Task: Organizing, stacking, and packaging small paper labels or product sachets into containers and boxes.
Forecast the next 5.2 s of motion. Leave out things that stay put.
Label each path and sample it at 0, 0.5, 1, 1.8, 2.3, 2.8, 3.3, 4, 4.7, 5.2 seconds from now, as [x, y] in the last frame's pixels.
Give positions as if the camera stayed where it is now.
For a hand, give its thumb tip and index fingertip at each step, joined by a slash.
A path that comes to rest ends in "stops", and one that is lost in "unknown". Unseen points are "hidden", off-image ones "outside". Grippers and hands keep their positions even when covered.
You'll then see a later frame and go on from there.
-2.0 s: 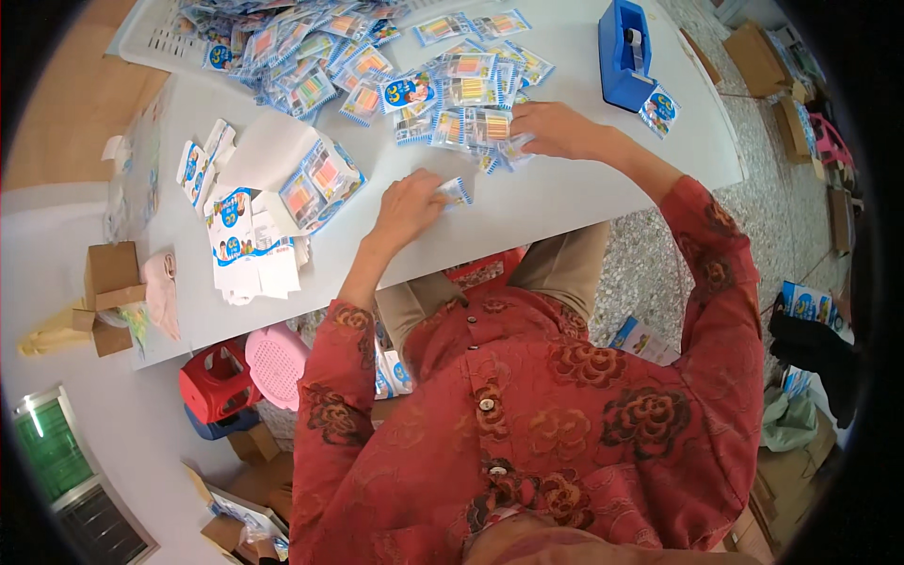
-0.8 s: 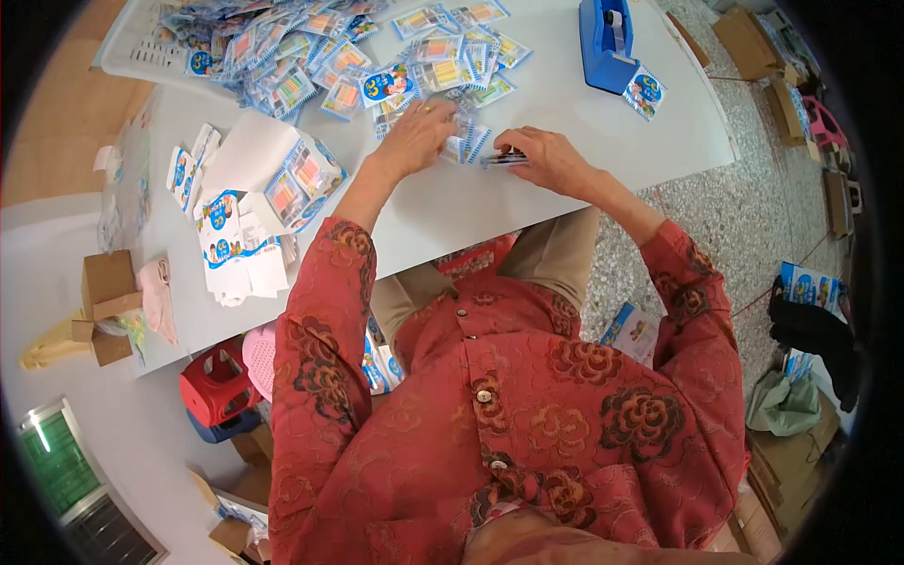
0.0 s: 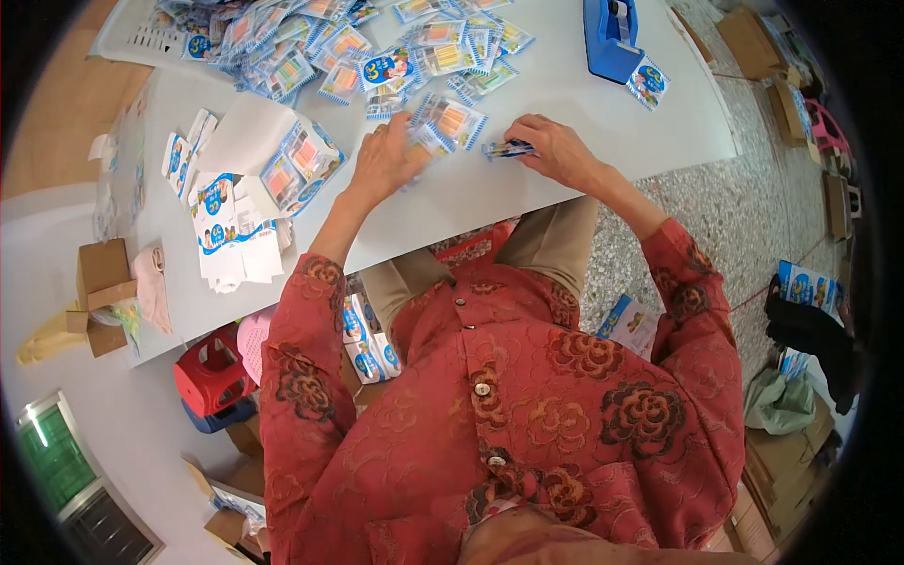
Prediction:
stack of blue-edged candy sachets: [425, 141] [418, 167] [416, 166] [424, 186] [418, 191] [423, 193] [436, 192] [440, 199] stops
small bunch of blue-edged candy sachets: [508, 148] [484, 138] [418, 148] [422, 178] [416, 184] [421, 185] hidden hidden hidden hidden
clear blue-edged candy sachet: [455, 120] [455, 120] [455, 120] [455, 120] [455, 120] [455, 120] [455, 120] [442, 94] hidden hidden
left hand: [419, 159]/[407, 119] [417, 171]/[403, 149] [410, 177]/[395, 145] [425, 203]/[393, 168] [417, 206]/[389, 183] [417, 206]/[396, 183] [426, 211]/[416, 192] [433, 214]/[423, 198] stops
right hand: [520, 157]/[509, 140] [482, 158]/[477, 138] [425, 169]/[426, 127] [447, 200]/[429, 164] [435, 199]/[421, 170] [440, 198]/[423, 172] [445, 197]/[422, 164] [450, 102]/[455, 85] [448, 32]/[438, 12] [464, 62]/[438, 47]

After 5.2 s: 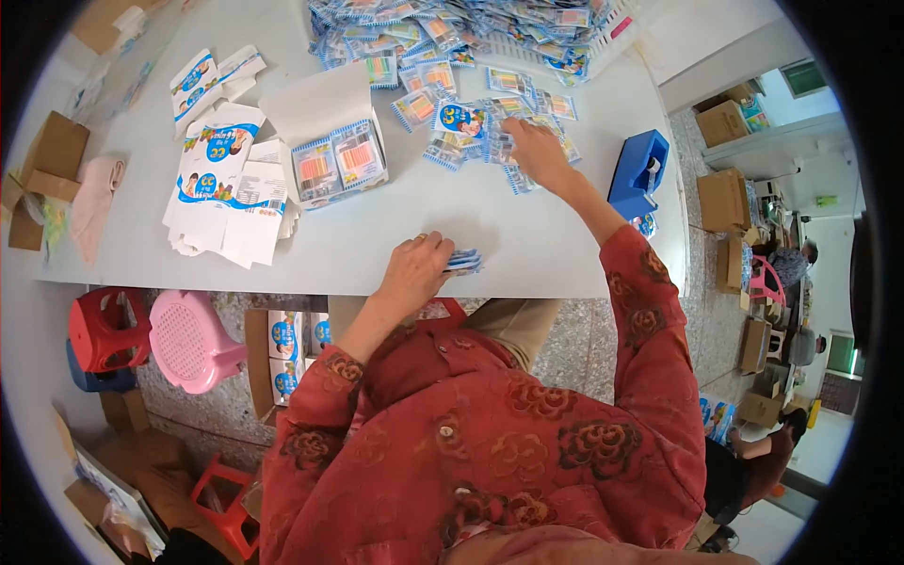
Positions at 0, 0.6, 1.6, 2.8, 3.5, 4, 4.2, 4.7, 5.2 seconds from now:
stack of blue-edged candy sachets: [458, 261] [460, 262] [458, 265] [306, 150] [311, 148] [308, 164] stops
bunch of blue-edged candy sachets: hidden hidden [417, 106] [386, 118] [351, 144] [353, 152] stops
left hand: [446, 273]/[443, 257] [442, 271]/[444, 260] [444, 269]/[447, 261] [320, 159]/[295, 156] [323, 153]/[290, 140] [309, 163]/[299, 156] [308, 173]/[299, 168] [310, 181]/[303, 169] [340, 213]/[318, 166]
right hand: [516, 149]/[504, 125] [472, 130]/[463, 102] [446, 117]/[427, 103] [373, 117]/[383, 82] [329, 155]/[343, 112] [362, 145]/[347, 125] [365, 148]/[357, 138] [365, 151]/[358, 139] [355, 197]/[353, 162]

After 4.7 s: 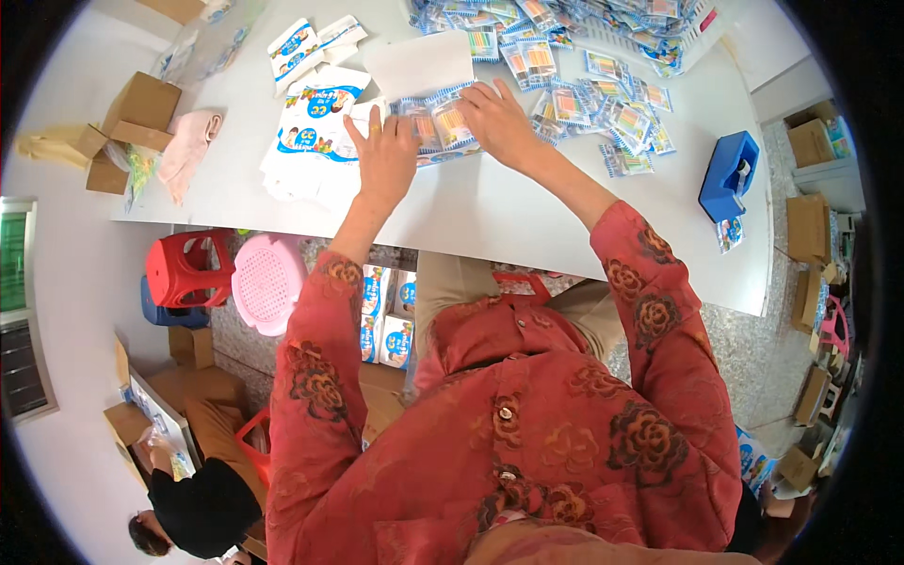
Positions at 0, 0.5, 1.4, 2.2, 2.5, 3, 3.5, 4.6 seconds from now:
sachet with blue cartoon logo: hidden hidden hidden [583, 159] [611, 152] [482, 90] [450, 116] [457, 111]
clear blue-edged candy sachet: hidden hidden hidden [531, 173] [522, 174] [402, 112] [408, 121] [412, 121]
left hand: [410, 143]/[404, 132] [438, 176]/[419, 129] [532, 199]/[543, 164] [524, 193]/[514, 156] [523, 194]/[508, 167] [393, 121]/[379, 100] [397, 122]/[395, 110] [567, 159]/[553, 129]
right hand: [466, 120]/[460, 108] [454, 162]/[453, 129] [578, 129]/[562, 103] [594, 175]/[591, 162] [624, 149]/[613, 145] [493, 78]/[487, 59] [450, 105]/[435, 91] [615, 169]/[612, 156]

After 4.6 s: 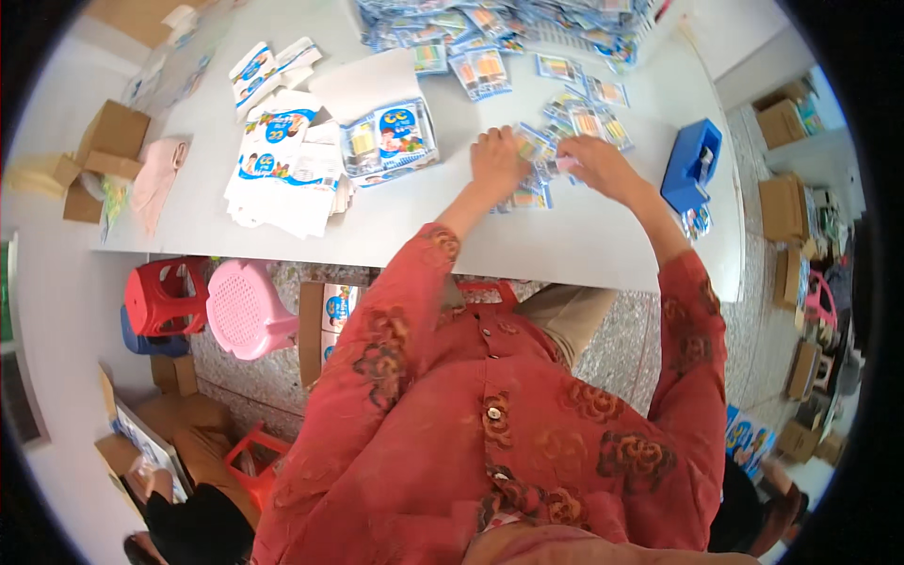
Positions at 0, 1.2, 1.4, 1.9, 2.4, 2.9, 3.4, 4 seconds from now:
white and blue display box: [384, 137] [384, 137] [384, 137] [384, 137] [384, 137] [384, 137] [380, 138] [402, 151]
sachet with blue cartoon logo: [403, 131] [403, 131] [403, 131] [403, 131] [403, 131] [403, 131] [403, 131] [427, 149]
sachet with blue cartoon logo: [568, 160] [371, 139] [365, 146] [356, 143] [360, 142] [360, 142] [360, 142] [389, 162]
left hand: [518, 165]/[501, 136] [385, 166]/[365, 154] [352, 169]/[344, 153] [391, 175]/[372, 140] [398, 195]/[374, 144] [399, 179]/[399, 134] [375, 155]/[338, 118] [394, 181]/[358, 148]
right hand: [567, 169]/[562, 156] [386, 137]/[371, 118] [368, 152]/[357, 131] [400, 163]/[393, 140] [408, 172]/[398, 133] [549, 159]/[550, 132] [420, 128]/[439, 100] [440, 155]/[448, 118]

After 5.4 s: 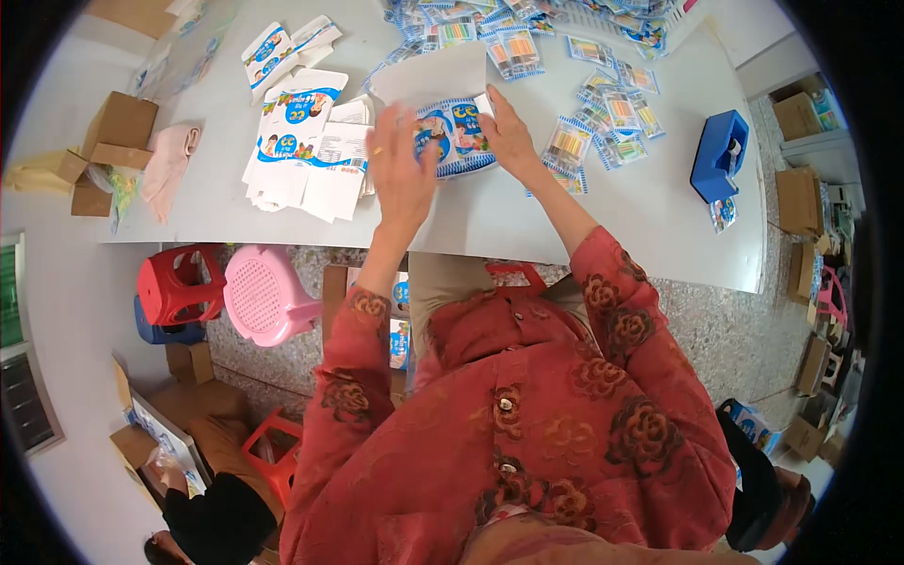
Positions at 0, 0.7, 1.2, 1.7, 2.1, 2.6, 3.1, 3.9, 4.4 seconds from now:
left hand: [439, 149]/[416, 113] [385, 147]/[389, 137] [405, 139]/[398, 124] [415, 145]/[415, 135] [447, 186]/[437, 147] [446, 185]/[442, 153] [446, 184]/[445, 151] [446, 182]/[446, 149] [436, 189]/[436, 167]
right hand: [476, 118]/[488, 89] [443, 162]/[419, 148] [443, 164]/[421, 143] [444, 163]/[426, 139] [457, 166]/[439, 136] [472, 183]/[441, 146] [483, 175]/[464, 149] [463, 77]/[465, 41] [477, 158]/[449, 138]

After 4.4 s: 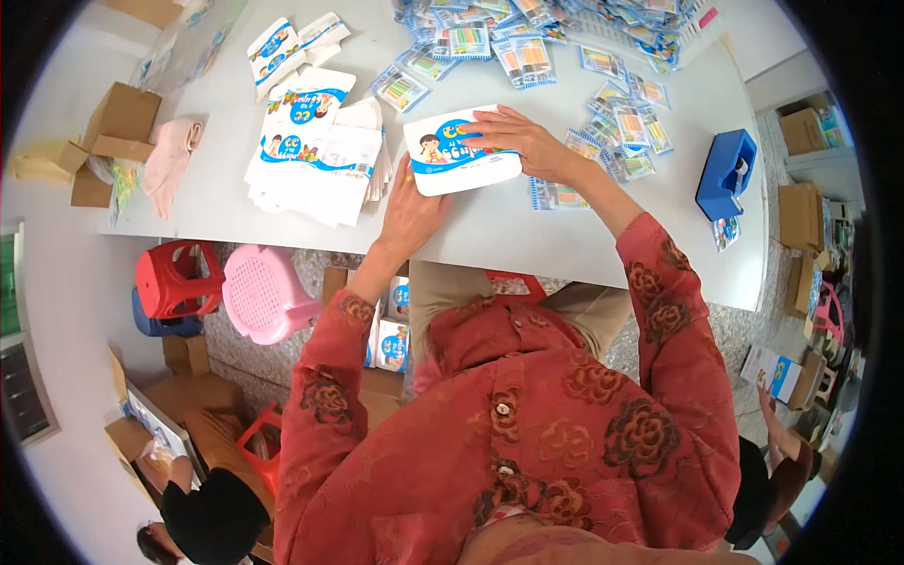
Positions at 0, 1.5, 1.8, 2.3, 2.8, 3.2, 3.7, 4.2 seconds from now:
left hand: [445, 195]/[446, 173] [442, 159]/[438, 125] [445, 166]/[446, 147] [441, 179]/[443, 167] [427, 179]/[427, 171] [432, 189]/[431, 176] [440, 192]/[412, 175] [429, 191]/[414, 178]
right hand: [488, 166]/[462, 145] [482, 154]/[466, 123] [486, 167]/[475, 148] [493, 172]/[485, 160] [497, 172]/[490, 165] [447, 181]/[430, 163] [444, 189]/[420, 182] [437, 193]/[417, 181]

